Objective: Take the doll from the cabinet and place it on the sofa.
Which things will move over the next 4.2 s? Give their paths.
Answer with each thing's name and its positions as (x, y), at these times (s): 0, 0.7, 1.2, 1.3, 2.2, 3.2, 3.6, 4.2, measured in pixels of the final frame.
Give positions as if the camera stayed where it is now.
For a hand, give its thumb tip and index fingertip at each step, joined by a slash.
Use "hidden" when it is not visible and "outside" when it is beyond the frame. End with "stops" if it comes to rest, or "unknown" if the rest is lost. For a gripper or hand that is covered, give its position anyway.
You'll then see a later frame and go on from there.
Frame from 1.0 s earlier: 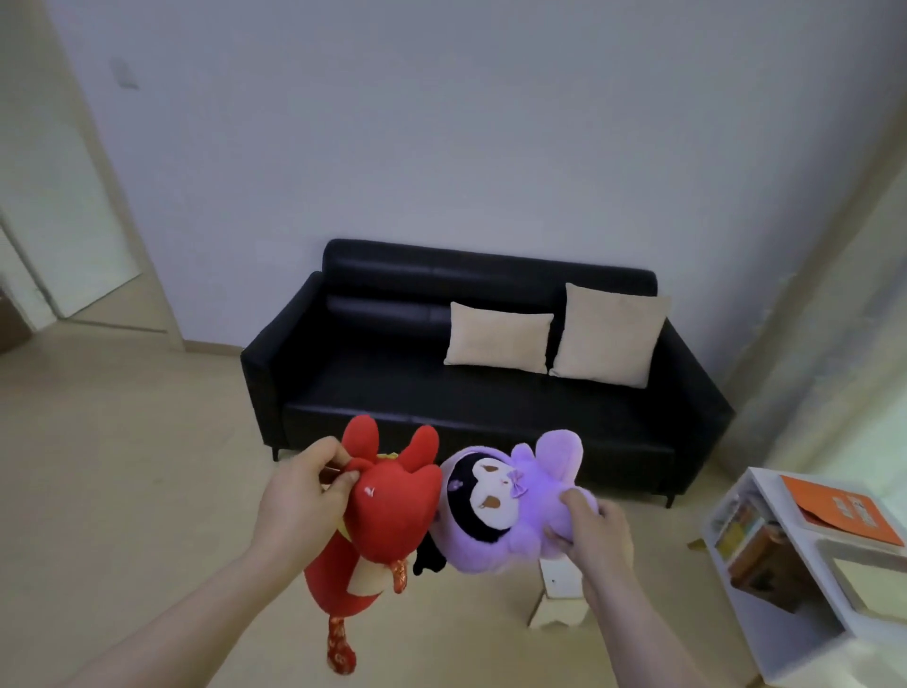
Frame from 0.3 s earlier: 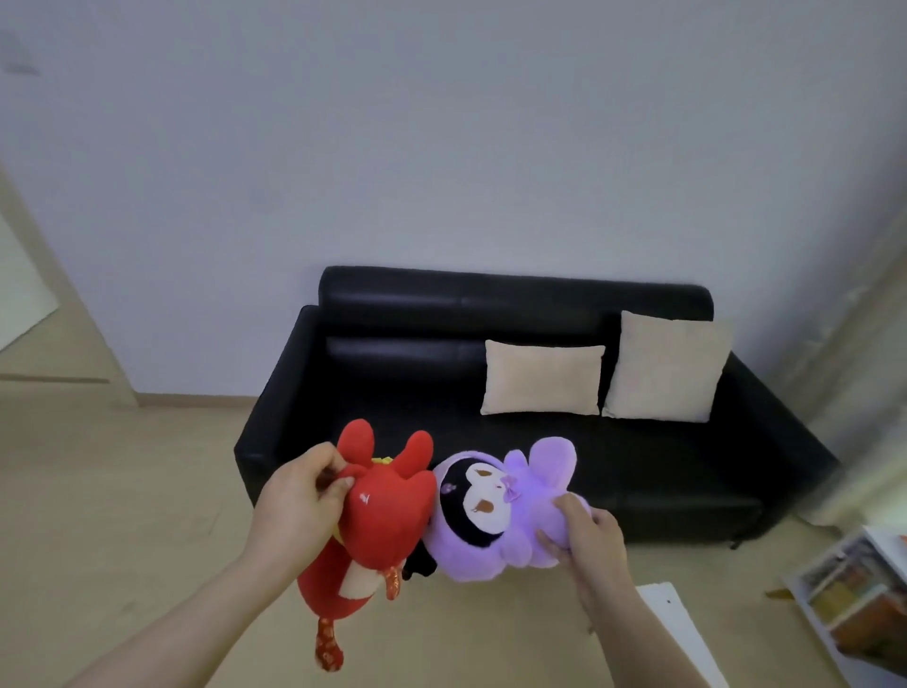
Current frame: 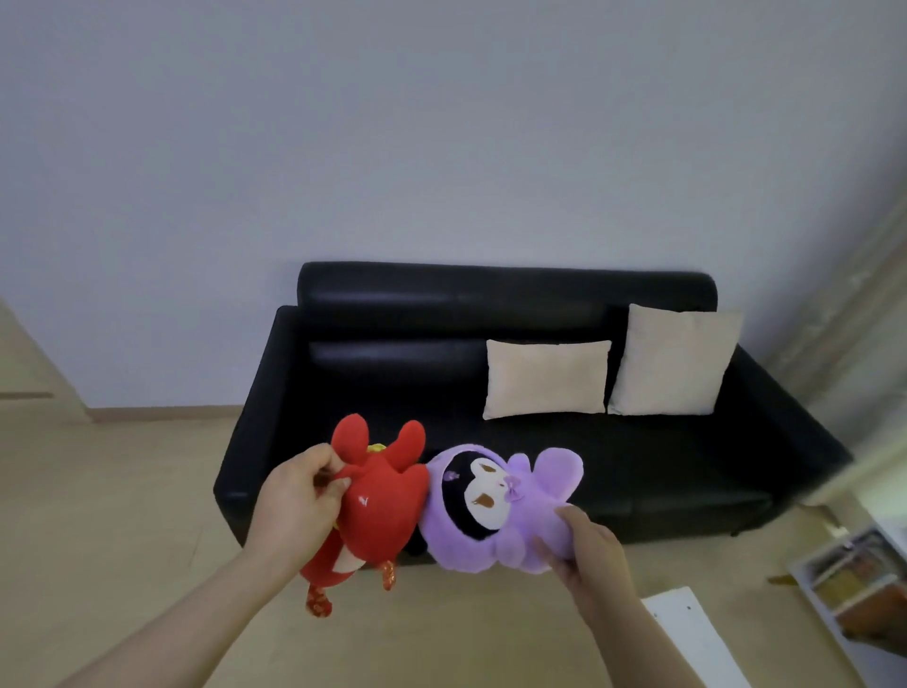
red plush dog: (371, 511) (375, 353) (382, 383) (386, 396) (392, 417) (386, 379) (385, 366) (377, 370)
purple plush doll: (499, 506) (451, 363) (441, 392) (437, 401) (436, 417) (431, 367) (433, 377) (437, 377)
left hand: (347, 479)/(346, 488) (353, 346)/(356, 344) (371, 390)/(375, 388) (378, 412)/(382, 410) (405, 394)/(369, 391) (366, 365)/(375, 354) (392, 366)/(375, 339) (372, 364)/(357, 339)
right hand: (551, 515)/(553, 518) (466, 383)/(471, 390) (443, 413)/(441, 414) (438, 422)/(438, 423) (427, 407)/(461, 401) (431, 373)/(455, 365) (436, 383)/(458, 373) (442, 383)/(469, 377)

